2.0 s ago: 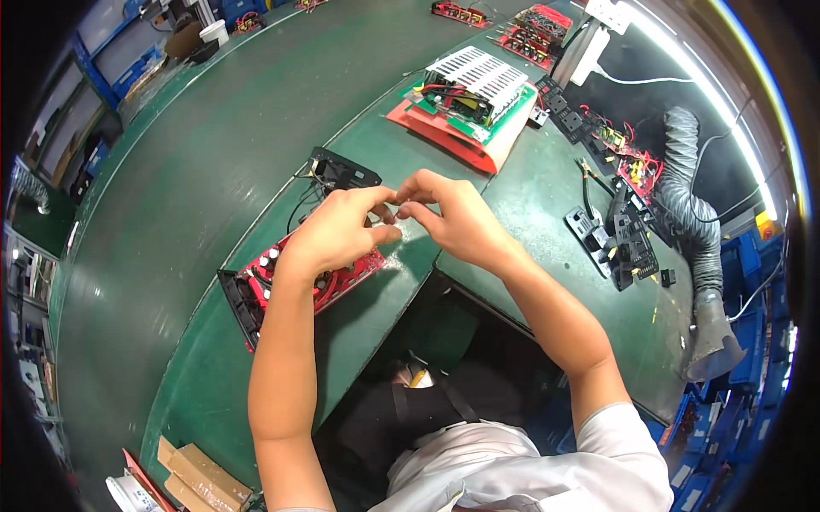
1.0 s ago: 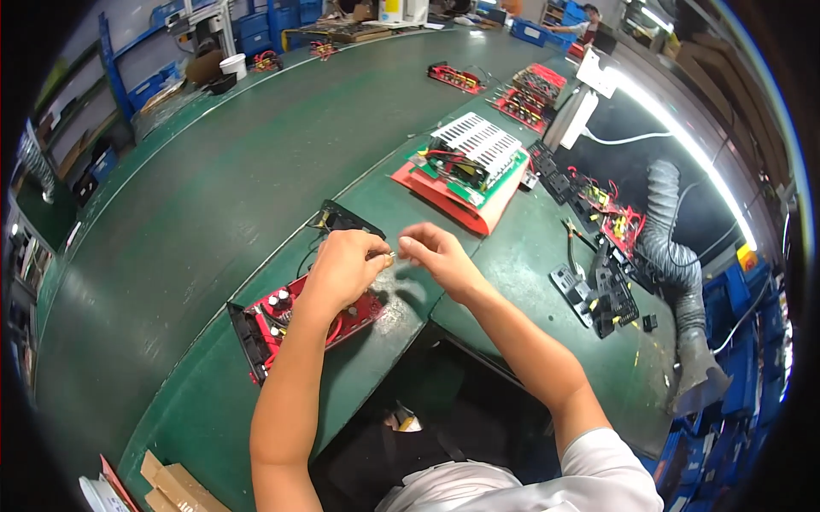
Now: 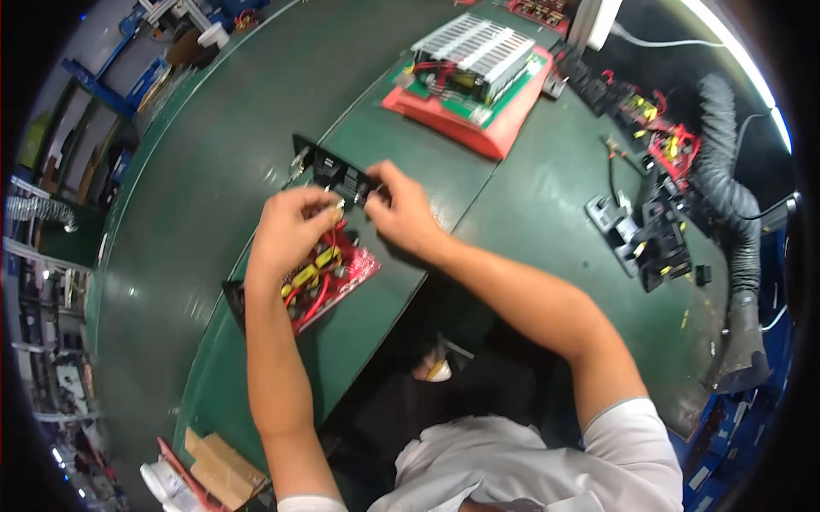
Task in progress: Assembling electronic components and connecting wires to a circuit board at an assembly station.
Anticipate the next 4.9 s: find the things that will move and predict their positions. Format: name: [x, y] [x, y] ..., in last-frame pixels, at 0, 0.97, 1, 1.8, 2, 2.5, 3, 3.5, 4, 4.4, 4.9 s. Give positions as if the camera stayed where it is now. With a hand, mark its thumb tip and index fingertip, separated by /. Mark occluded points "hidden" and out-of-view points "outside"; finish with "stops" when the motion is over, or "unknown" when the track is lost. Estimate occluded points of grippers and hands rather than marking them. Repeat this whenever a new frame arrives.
left hand: [338, 211]/[335, 202] [336, 212]/[335, 203] [336, 211]/[335, 202] [342, 211]/[339, 202] [342, 212]/[340, 203] [340, 210]/[337, 202] [339, 212]/[329, 178] [344, 229]/[337, 152] [358, 221]/[362, 181] [361, 222]/[358, 211] [342, 211]/[338, 203]
right hand: [372, 195]/[370, 175] [373, 201]/[368, 185] [372, 200]/[368, 184] [365, 199]/[364, 184] [364, 199]/[362, 183] [363, 206]/[352, 179] [363, 208]/[362, 187] [360, 220]/[361, 212] [370, 218]/[374, 223] [369, 211]/[374, 219] [368, 198]/[369, 168]

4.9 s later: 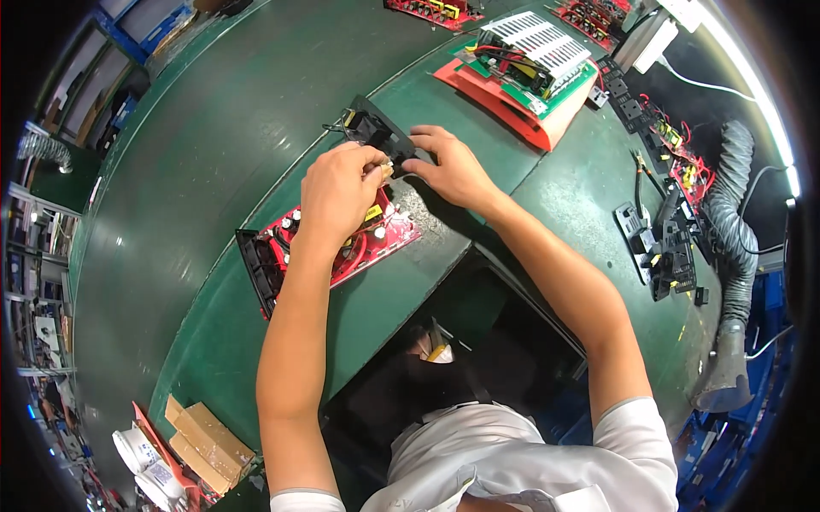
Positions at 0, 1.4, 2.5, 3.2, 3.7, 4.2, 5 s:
red circuit board with wires: [336, 248] [336, 248] [305, 205] [199, 193] [174, 231] stops
black plastic socket panel: [381, 132] [398, 115] [380, 120] [223, 120] [185, 158] stops
black plastic socket panel: [634, 242] [634, 242] [634, 242] [634, 242] [634, 242] [634, 239] [407, 153]
left hand: [384, 167]/[379, 158] [380, 160]/[379, 151] [239, 212]/[237, 187] [213, 181]/[207, 152] [236, 177]/[236, 154] [257, 172]/[255, 155] [376, 158]/[389, 145]
right hand: [407, 160]/[411, 130] [407, 161]/[399, 127] [414, 141]/[418, 125] [402, 156]/[404, 138] [688, 231]/[703, 214] [632, 244]/[651, 225] [428, 160]/[438, 108]

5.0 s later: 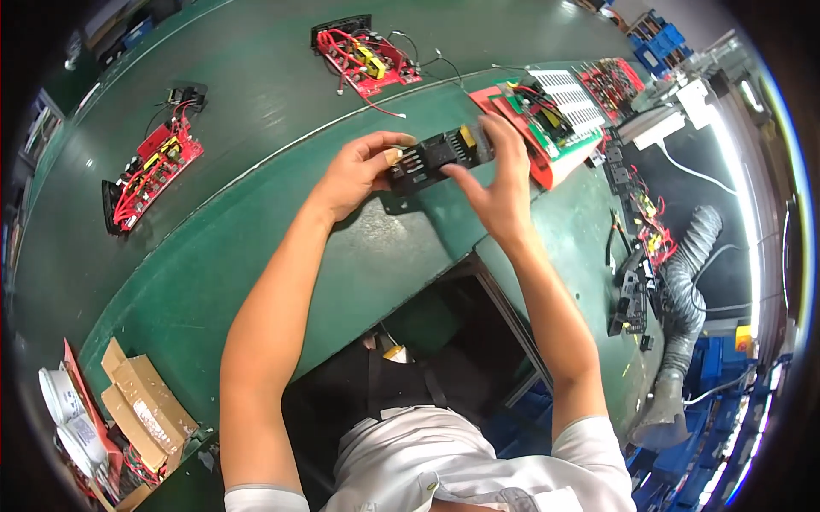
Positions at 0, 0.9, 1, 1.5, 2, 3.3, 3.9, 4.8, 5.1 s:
red circuit board with wires: [364, 58] [364, 58] [351, 78] [354, 75] [343, 109] [348, 217] stops
black plastic socket panel: [436, 156] [474, 151] [469, 150] [498, 144] [500, 135] [469, 133] [465, 133] [465, 134] [478, 137]
left hand: [401, 152]/[414, 144] [418, 98]/[422, 87] [375, 43]/[375, 37] [319, 37]/[304, 30] [266, 103]/[246, 112] [339, 180]/[329, 144] [201, 195]/[191, 170] [387, 130]/[384, 119] [388, 122]/[386, 108]
right hand: [451, 169]/[477, 126] [476, 170]/[485, 136] [479, 172]/[486, 140] [495, 156]/[499, 134] [492, 147]/[502, 130] [458, 145]/[484, 119] [457, 144]/[481, 117] [457, 149]/[480, 122] [471, 143]/[477, 123]

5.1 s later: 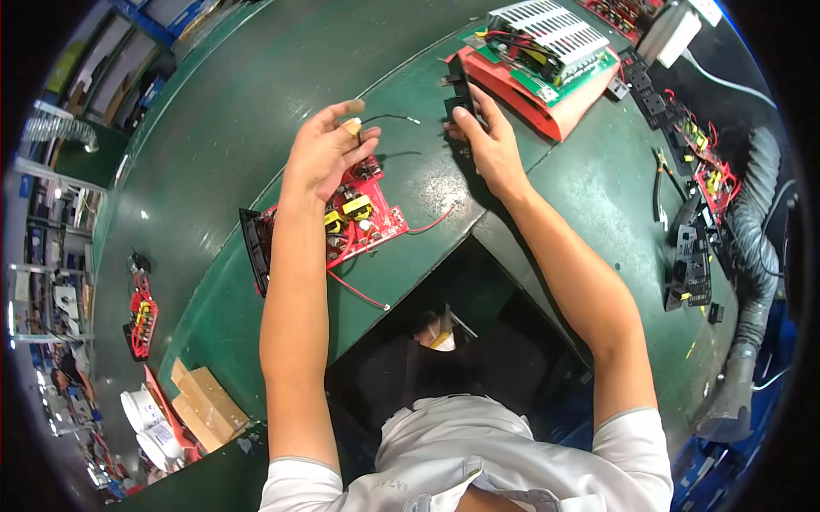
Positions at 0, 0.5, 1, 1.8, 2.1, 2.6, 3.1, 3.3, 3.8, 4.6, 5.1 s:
black plastic socket panel: [463, 102] [433, 128] [439, 128] [424, 136] [420, 128] [422, 127] [418, 127] [413, 134] stops
left hand: [360, 120]/[360, 106] [382, 124]/[381, 117] [349, 119]/[359, 122] [386, 142]/[391, 130] [385, 142]/[390, 130] [389, 139]/[394, 128] [385, 138]/[389, 128] [383, 137]/[386, 129] [340, 176]/[350, 141] [341, 116]/[348, 108] [359, 129]/[366, 130]
right hand: [454, 111]/[460, 87] [440, 125]/[422, 118] [439, 122]/[426, 113] [423, 135]/[411, 114] [414, 143]/[412, 111] [417, 140]/[414, 111] [414, 146]/[418, 114] [409, 149]/[416, 110] [405, 146]/[409, 113] stops

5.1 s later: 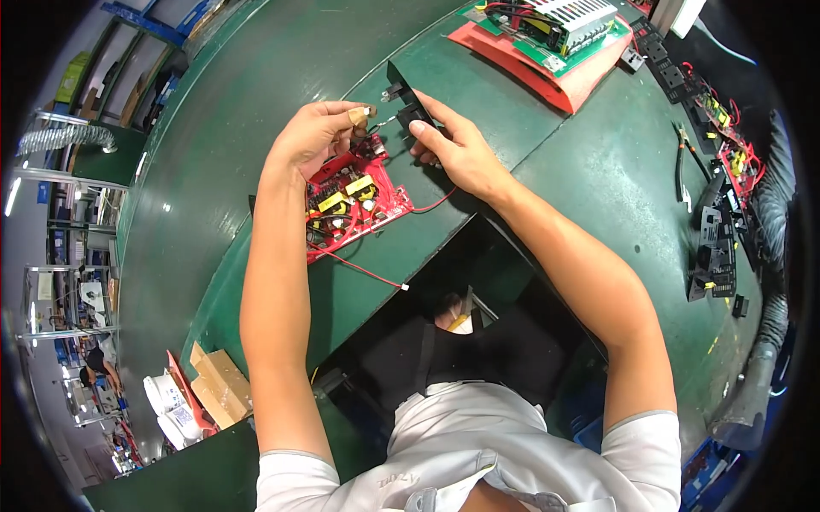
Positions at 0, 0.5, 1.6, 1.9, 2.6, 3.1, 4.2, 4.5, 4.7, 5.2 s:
black plastic socket panel: [413, 108] [408, 109] [412, 104] [410, 105] [416, 102] [399, 111] [394, 119] [391, 119] stops
left hand: [362, 110]/[370, 111] [369, 111]/[371, 107] [321, 82]/[324, 67] [306, 147]/[334, 117] [353, 155]/[353, 144] [365, 148]/[372, 136] [366, 152]/[371, 144] [359, 161]/[358, 147] [323, 167]/[321, 154] [331, 123]/[333, 112]
right hand: [410, 124]/[408, 94] [407, 126]/[403, 95] [416, 119]/[411, 90] [411, 119]/[407, 94] [415, 115]/[408, 96] [397, 116]/[384, 121] [384, 136]/[384, 115] [383, 137]/[377, 125] [382, 136]/[376, 119] [380, 137]/[377, 109]

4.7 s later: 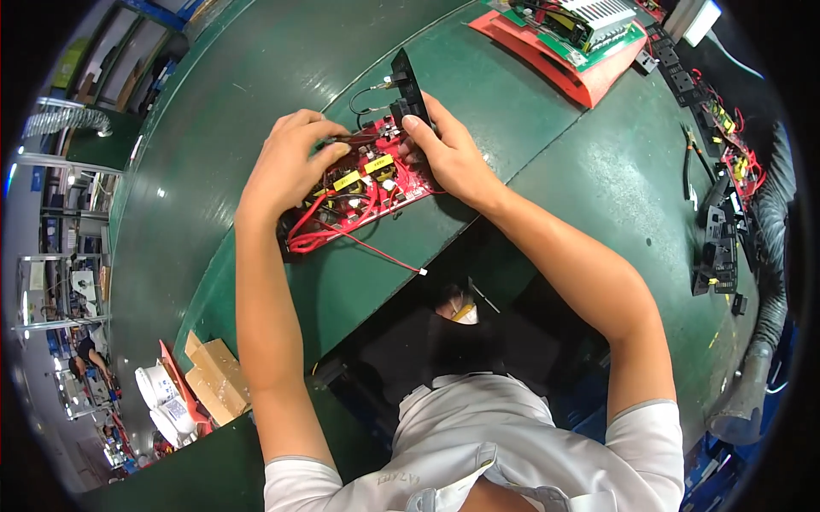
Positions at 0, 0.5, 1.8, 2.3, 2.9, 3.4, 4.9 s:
black plastic socket panel: [411, 97] [413, 98] [401, 108] [399, 110] [400, 107] [397, 108] [391, 121]
left hand: [341, 145]/[338, 132] [355, 99]/[356, 88] [355, 102]/[362, 88] [355, 101]/[363, 90] [369, 102]/[371, 91] [366, 103]/[368, 93] [295, 94]/[295, 63]
right hand: [407, 115]/[398, 99] [403, 117]/[399, 90] [396, 132]/[396, 78] [395, 138]/[399, 80] [404, 132]/[401, 77] [401, 136]/[399, 79] [438, 194]/[443, 168]

